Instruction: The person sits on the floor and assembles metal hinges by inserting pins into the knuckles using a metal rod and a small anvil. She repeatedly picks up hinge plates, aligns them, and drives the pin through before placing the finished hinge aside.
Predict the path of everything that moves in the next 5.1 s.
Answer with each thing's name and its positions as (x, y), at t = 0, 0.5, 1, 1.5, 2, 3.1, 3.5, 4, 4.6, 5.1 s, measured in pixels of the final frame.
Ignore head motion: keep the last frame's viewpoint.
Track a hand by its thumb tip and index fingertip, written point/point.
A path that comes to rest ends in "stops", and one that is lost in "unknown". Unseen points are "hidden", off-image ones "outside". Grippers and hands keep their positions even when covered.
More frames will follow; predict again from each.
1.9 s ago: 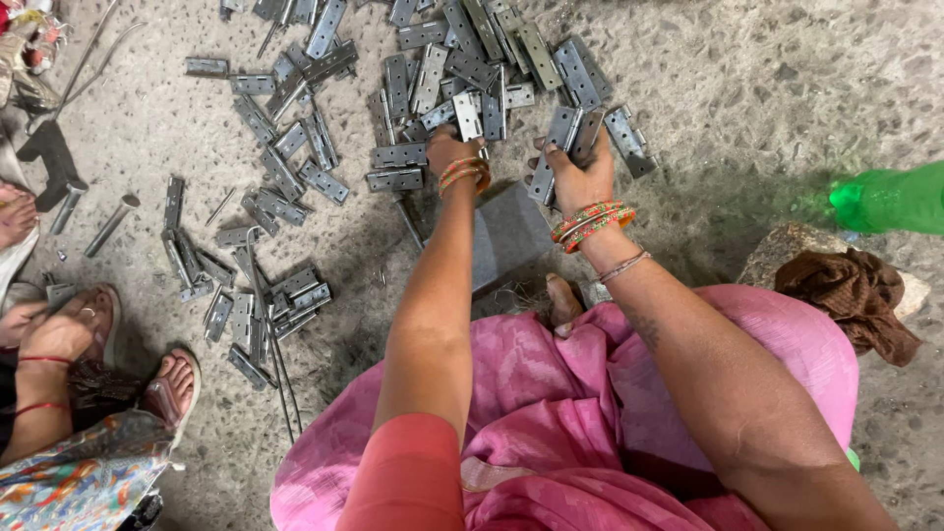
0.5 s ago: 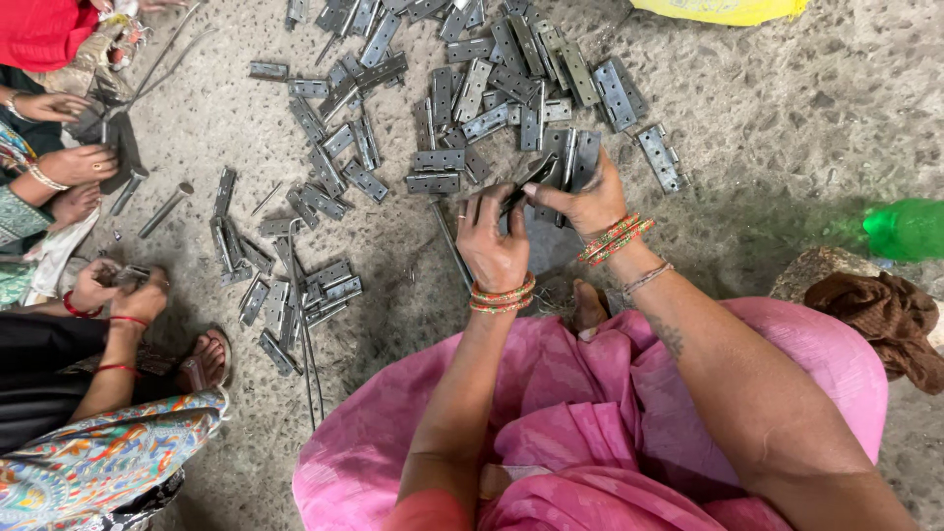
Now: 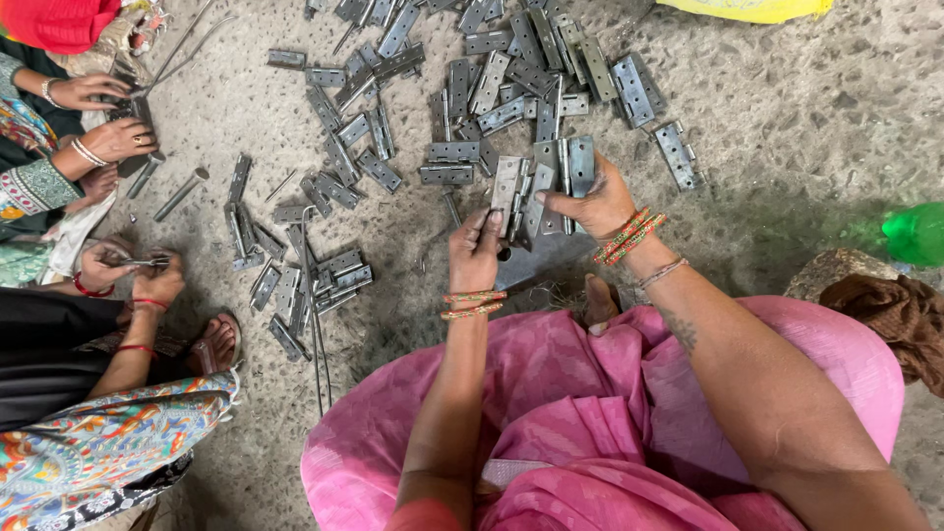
stack of steel hinges: (566, 180) (568, 183) (701, 106) (783, 102) (718, 113) (648, 136) (591, 175) (585, 177) (582, 174) (566, 184)
steel butt hinge: (516, 196) (521, 200) (571, 170) (655, 186) stops
steel butt hinge: hidden hidden hidden (548, 120) (547, 110) (513, 210) (558, 166) (557, 189) (558, 179) (537, 191)
left hand: (500, 214)/(507, 210) (513, 229)/(513, 219) (572, 190)/(570, 193) (657, 192)/(628, 195) (560, 119)/(528, 104) (515, 229)/(500, 219) (551, 207)/(539, 196) (542, 210)/(551, 200) (532, 219)/(535, 193) (514, 206)/(523, 199)
right hand: (542, 199)/(552, 158) (545, 199)/(553, 161) (673, 99)/(702, 83) (761, 77)/(795, 58) (693, 97)/(726, 82) (625, 137)/(638, 112) (559, 178)/(581, 164) (551, 190)/(575, 162) (557, 195)/(573, 153) (554, 198)/(558, 164)

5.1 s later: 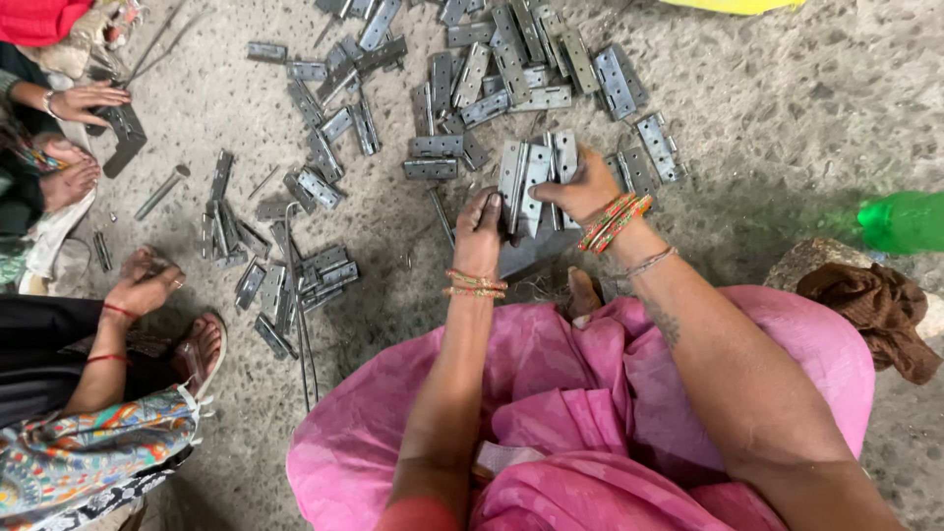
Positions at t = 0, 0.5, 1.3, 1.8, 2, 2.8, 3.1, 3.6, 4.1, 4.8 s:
stack of steel hinges: (549, 177) (573, 158) (612, 140) (622, 143) (616, 142) (589, 128) (579, 134) (559, 168) (547, 189) (545, 186)
steel butt hinge: (521, 184) (562, 156) hidden hidden hidden hidden hidden hidden hidden hidden
steel butt hinge: hidden hidden (472, 72) (478, 65) (493, 91) (489, 198) (486, 183) (525, 180) (519, 206) (519, 202)
left hand: (498, 199)/(507, 192) (497, 162)/(498, 148) (509, 86)/(494, 68) (525, 81)/(493, 62) (501, 112)/(487, 109) (495, 215)/(481, 211) (498, 202)/(483, 193) (525, 209)/(513, 206) (506, 223)/(506, 213) (503, 225)/(503, 222)
right hand: (537, 190)/(541, 157) (558, 148)/(567, 138) (595, 131)/(615, 112) (603, 131)/(623, 112) (601, 133)/(622, 111) (575, 125)/(588, 106) (560, 126)/(572, 109) (530, 168)/(544, 158) (524, 186)/(532, 163) (518, 191)/(531, 162)

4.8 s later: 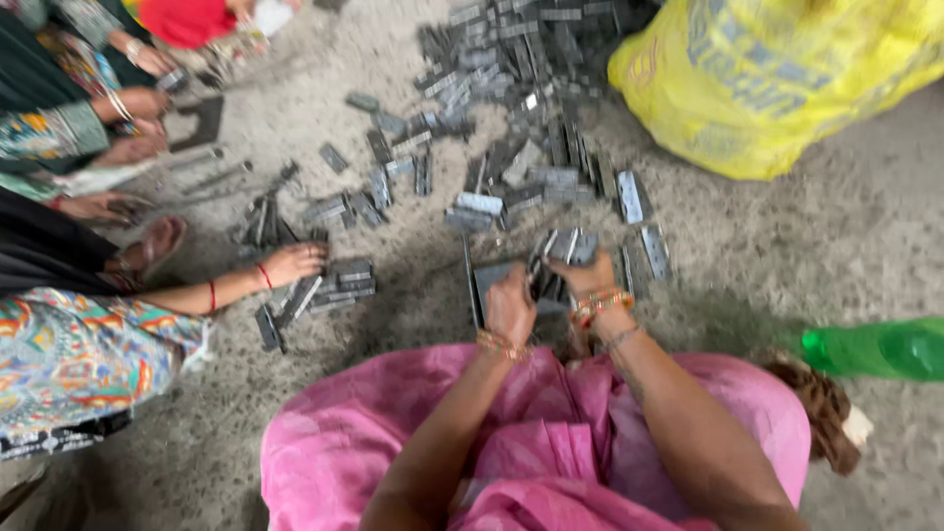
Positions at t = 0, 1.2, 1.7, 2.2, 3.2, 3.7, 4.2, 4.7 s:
stack of steel hinges: (563, 260) (591, 253) (563, 263) (558, 270) (551, 275) (566, 265) (566, 265) (522, 288)
left hand: (521, 282)/(522, 279) (567, 285)/(572, 271) (455, 301)/(451, 294) (481, 324)/(459, 293) (473, 299)/(458, 288) (467, 273)/(455, 265) (533, 287)/(507, 257) (528, 318)/(519, 304)
right hand: (541, 257)/(556, 239) (569, 236)/(573, 233) (532, 263)/(539, 240) (533, 277)/(539, 251) (533, 283)/(543, 259) (549, 274)/(563, 249) (556, 261)/(563, 252) (522, 298)/(512, 273)

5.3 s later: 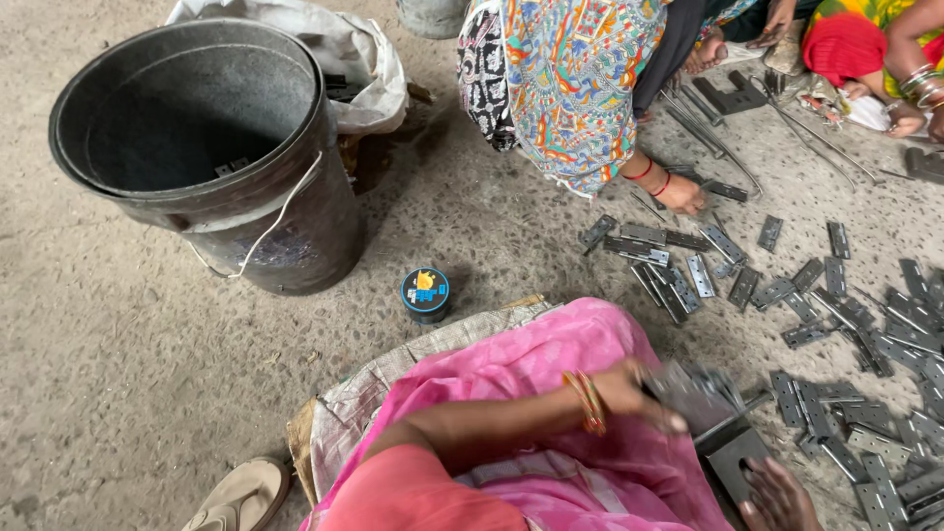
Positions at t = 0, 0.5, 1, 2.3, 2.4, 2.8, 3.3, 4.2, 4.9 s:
stack of steel hinges: (693, 398) (351, 40) hidden hidden hidden hidden hidden hidden hidden
stack of steel hinge plates: hidden hidden hidden outside outside (930, 520) (744, 478) outside outside
left hand: (678, 427)/(678, 416) (372, 38)/(391, 42) (555, 155)/(559, 159) outside outside (943, 527)/outside (726, 484)/(731, 465) outside (836, 459)/(849, 455)

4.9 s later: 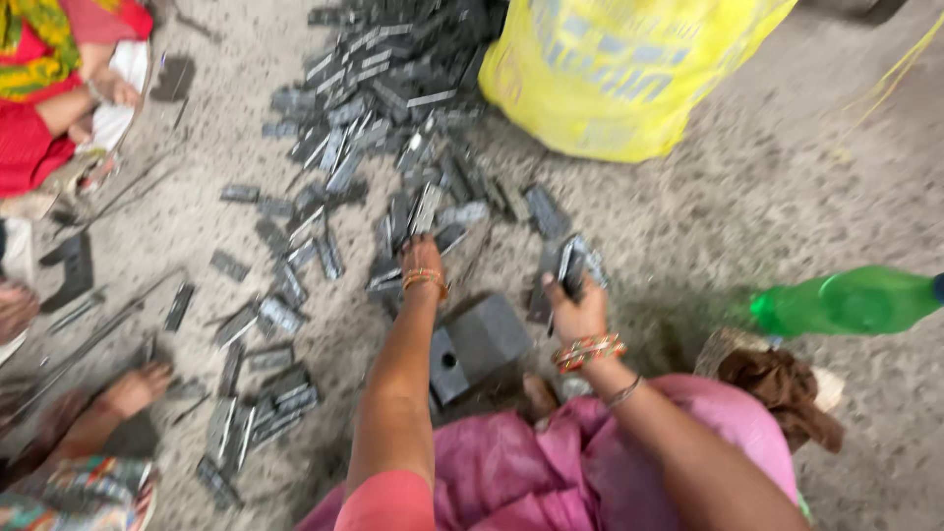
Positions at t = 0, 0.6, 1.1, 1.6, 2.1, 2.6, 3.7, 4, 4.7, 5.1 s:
stack of steel hinge plates: (565, 273) (543, 280) (544, 271) (562, 258) (564, 257) (578, 270) (563, 274) (558, 286) (549, 303) (574, 283)
steel butt hinge: (425, 251) (442, 244) (466, 259) (469, 315) (469, 313) (441, 333) (541, 302) (529, 321) (504, 313) hidden
left hand: (433, 241)/(430, 227) (447, 248)/(445, 233) (456, 273)/(456, 254) (461, 338)/(464, 313) (460, 327)/(459, 309) (443, 338)/(434, 334) (539, 296)/(529, 281) (520, 309)/(525, 299) (487, 318)/(489, 311) (498, 296)/(496, 292)
right hand: (547, 276)/(552, 278) (535, 277)/(532, 268) (537, 265)/(540, 254) (553, 252)/(553, 242) (553, 242)/(553, 229) (564, 251)/(565, 239) (533, 275)/(541, 269) (530, 298)/(534, 285) (529, 284)/(545, 288) (566, 264)/(567, 261)

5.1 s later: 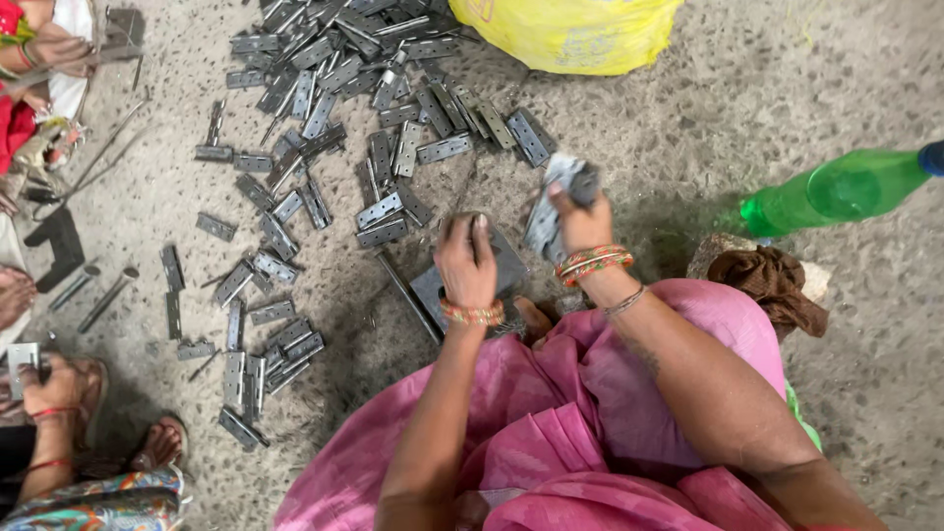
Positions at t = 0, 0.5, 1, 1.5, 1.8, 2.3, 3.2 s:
stack of steel hinge plates: (562, 204) (684, 181) (677, 187) (670, 180) (658, 180) (641, 183) (519, 293)
steel butt hinge: (494, 124) (494, 124) (496, 119) (485, 227) (437, 221) (470, 267) (452, 285)
left hand: (485, 221)/(484, 217) (556, 144)/(525, 133) (516, 156)/(502, 132) (493, 230)/(490, 214) (436, 243)/(426, 218) (459, 294)/(457, 260) (463, 299)/(443, 280)
right hand: (553, 184)/(554, 181) (696, 148)/(685, 146) (684, 156)/(672, 156) (677, 154)/(668, 153) (662, 155)/(660, 153) (643, 162)/(639, 157) (511, 269)/(502, 266)

